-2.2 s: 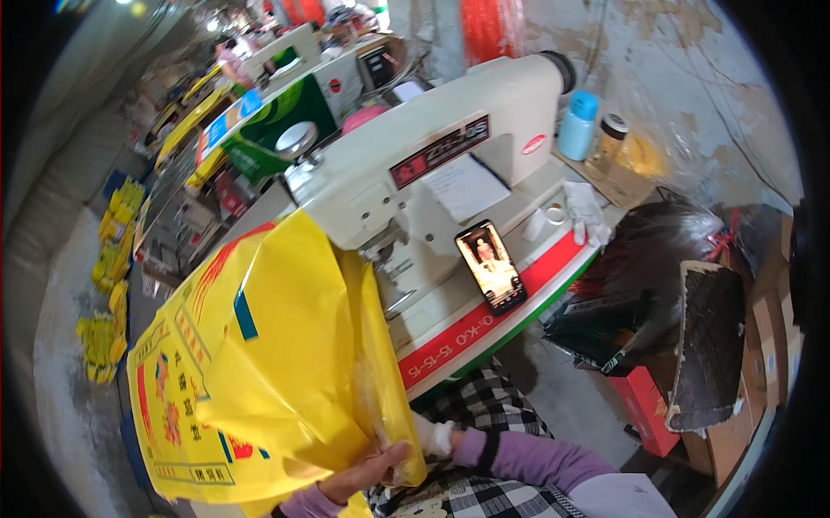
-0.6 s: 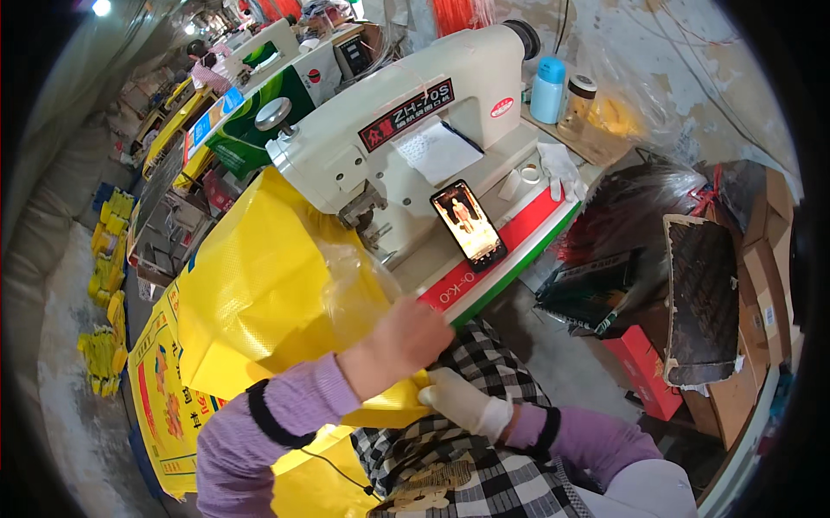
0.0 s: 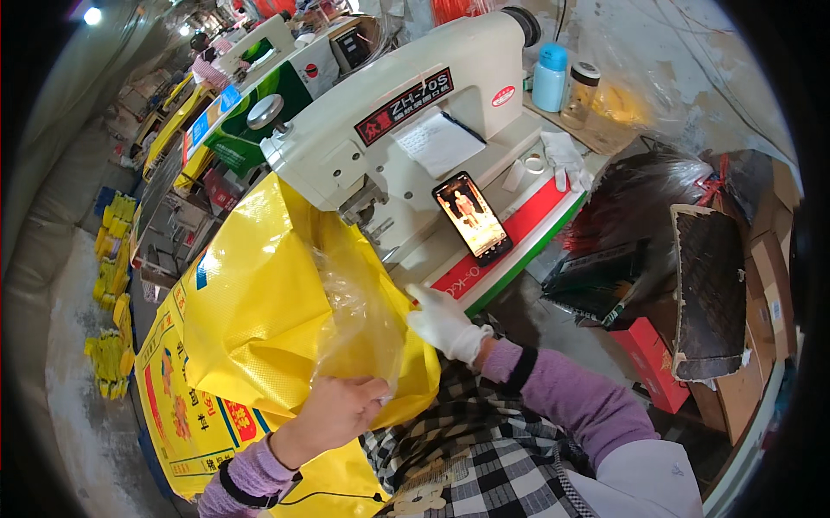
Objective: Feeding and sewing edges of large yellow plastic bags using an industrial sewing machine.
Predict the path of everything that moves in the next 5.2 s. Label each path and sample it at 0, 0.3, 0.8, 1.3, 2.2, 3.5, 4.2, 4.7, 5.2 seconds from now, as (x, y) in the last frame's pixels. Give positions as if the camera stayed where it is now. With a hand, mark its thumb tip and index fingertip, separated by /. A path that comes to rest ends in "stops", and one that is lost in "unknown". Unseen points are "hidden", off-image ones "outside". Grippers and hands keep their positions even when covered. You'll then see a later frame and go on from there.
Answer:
yellow woven plastic bag with clear liner: (279, 311) (274, 303) (284, 314) (285, 310) (273, 286) (281, 299) (289, 321) (284, 308) (273, 286)
left hand: (378, 404)/(381, 401) (399, 338)/(404, 334) (414, 421)/(418, 408) (423, 415)/(424, 402) (391, 335)/(398, 315) (411, 364)/(408, 359) (434, 437)/(430, 425) (401, 363)/(399, 342) (379, 403)/(378, 404)
right hand: (412, 315)/(409, 287) (435, 368)/(426, 368) (432, 372)/(431, 360) (435, 383)/(428, 342) (401, 376)/(385, 357) (400, 374)/(387, 366) (453, 400)/(439, 381) (430, 391)/(424, 351) (382, 280)/(372, 251)

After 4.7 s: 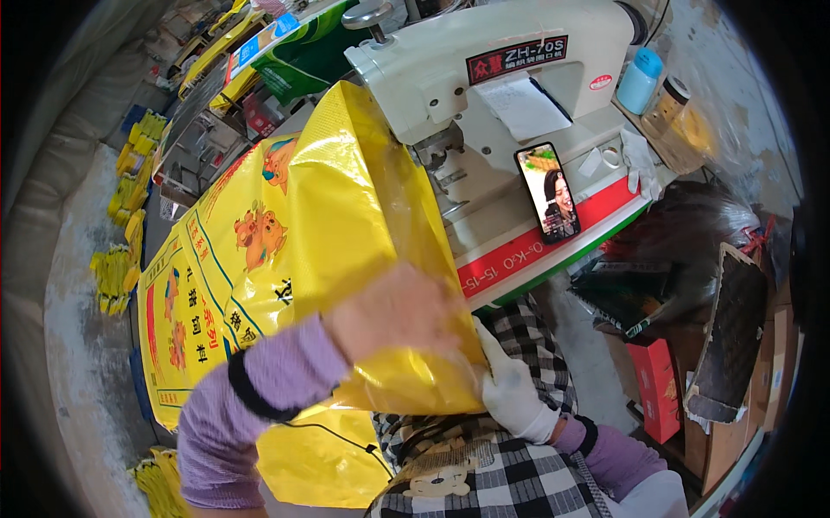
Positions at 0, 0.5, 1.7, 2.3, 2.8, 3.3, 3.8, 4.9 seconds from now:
yellow woven plastic bag with clear liner: (324, 246) (314, 219) (257, 273) (242, 303) (263, 299) (260, 298) (266, 292) (278, 304)
left hand: (447, 332)/(448, 308) (413, 373)/(412, 374) (145, 366)/(152, 354) (425, 218)/(426, 188) (400, 286)/(386, 241) (380, 297)/(381, 283) (434, 250)/(432, 248) (441, 257)/(423, 232)
right hand: (471, 369)/(473, 323) (434, 235)/(429, 202) (424, 388)/(428, 365) (458, 395)/(463, 391) (422, 308)/(421, 292) (437, 312)/(423, 305) (502, 376)/(478, 372) (507, 398)/(499, 390)

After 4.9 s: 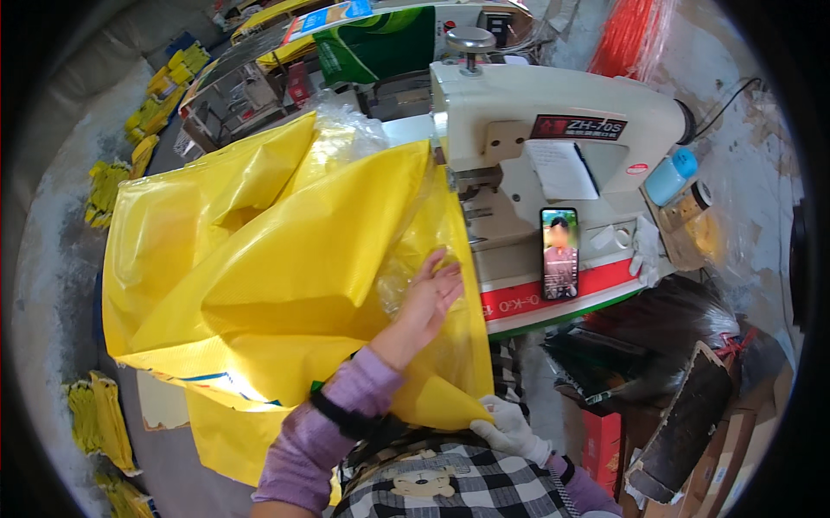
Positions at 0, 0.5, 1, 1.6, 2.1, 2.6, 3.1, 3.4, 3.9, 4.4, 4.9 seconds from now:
yellow woven plastic bag with clear liner: (285, 272) (244, 232) (253, 213) (224, 282) (238, 335) (179, 466) (220, 442) (218, 445) (215, 448) (222, 446) (232, 422)
left hand: (453, 279)/(441, 251) (151, 309)/(136, 293) (88, 257)/(93, 253) (115, 382)/(123, 372) (266, 493)/(271, 486) outside (374, 510)/(380, 508) (370, 507)/(374, 505) (364, 502)/(368, 502) (384, 493)/(384, 494) (407, 515)/(406, 513)
right hand: (471, 425)/(465, 417) (436, 354)/(441, 335) (414, 307)/(415, 306) (363, 427)/(349, 419) (356, 269)/(331, 245) (337, 374)/(321, 368) (376, 349)/(369, 344) (355, 358)/(350, 351) (349, 403)/(340, 395) (476, 377)/(467, 370) (461, 384)/(456, 372)

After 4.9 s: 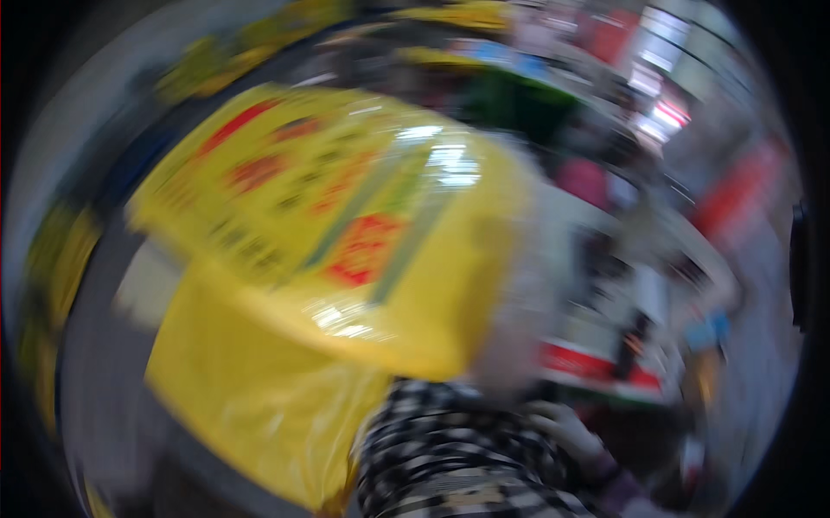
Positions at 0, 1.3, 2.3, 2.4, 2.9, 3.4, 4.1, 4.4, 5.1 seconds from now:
left hand: outside (455, 280)/(457, 277) (416, 342)/(408, 315) (419, 347)/(411, 319) (438, 350)/(431, 319) (398, 329)/(390, 327) (428, 339)/(416, 351) (430, 340)/(419, 354) (435, 337)/(427, 352)
right hand: (529, 422)/(520, 412) (525, 333)/(522, 340) (437, 376)/(439, 367) (438, 369)/(441, 360) (450, 354)/(458, 347) (459, 382)/(493, 329) (442, 388)/(449, 359) (446, 374)/(447, 363) (448, 403)/(436, 377)

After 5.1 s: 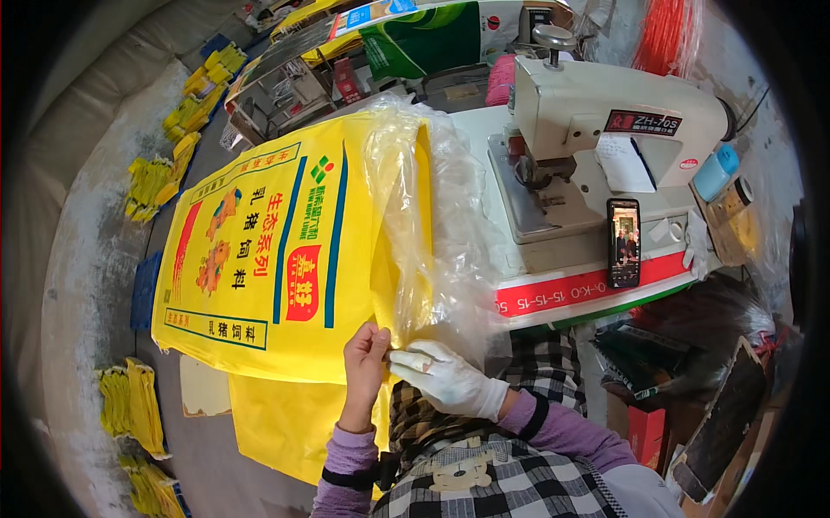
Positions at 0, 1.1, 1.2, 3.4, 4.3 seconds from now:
yellow woven plastic bag with clear liner: (279, 246) (283, 290) (293, 285) (310, 287) (420, 282)
left hand: (384, 328)/(382, 345) (289, 486)/(295, 482) (290, 485)/(297, 478) (221, 164)/(225, 153) (474, 180)/(492, 181)
right hand: (420, 382)/(393, 366) (407, 298)/(411, 283) (418, 266)/(422, 253) (443, 347)/(442, 316) (560, 407)/(556, 391)

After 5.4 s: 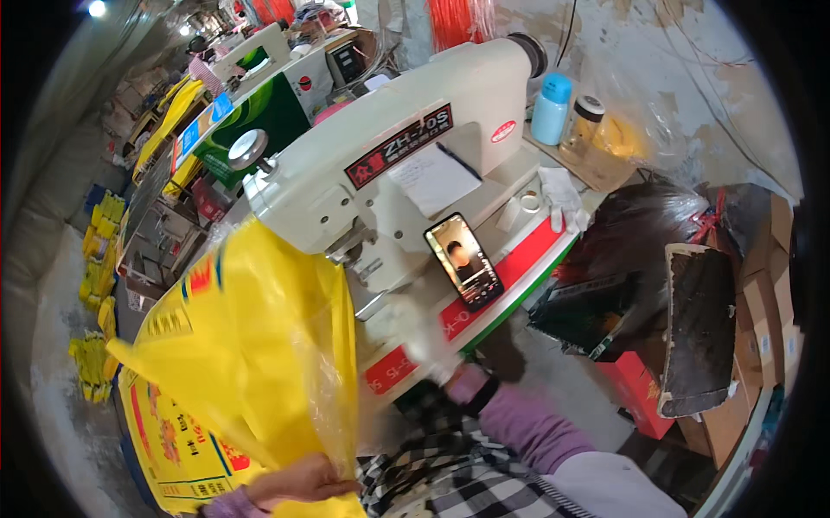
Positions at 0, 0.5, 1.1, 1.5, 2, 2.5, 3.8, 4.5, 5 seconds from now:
yellow woven plastic bag with clear liner: (246, 350) (262, 379) (253, 379) (258, 383) (265, 365) (283, 387) (248, 338) (232, 312) (246, 348)
left hand: (337, 451)/(341, 452) (387, 436)/(398, 430) (425, 475)/(386, 424) (391, 451)/(398, 436) (424, 428)/(422, 424) (429, 479)/(439, 466) (268, 338)/(255, 317) (235, 305)/(248, 279) (313, 467)/(304, 460)
right hand: (374, 337)/(368, 313) (404, 404)/(393, 392) (389, 426)/(384, 381) (403, 407)/(390, 382) (419, 441)/(406, 433) (418, 424)/(420, 386) (395, 349)/(381, 313) (358, 306)/(352, 277) (361, 313)/(351, 281)

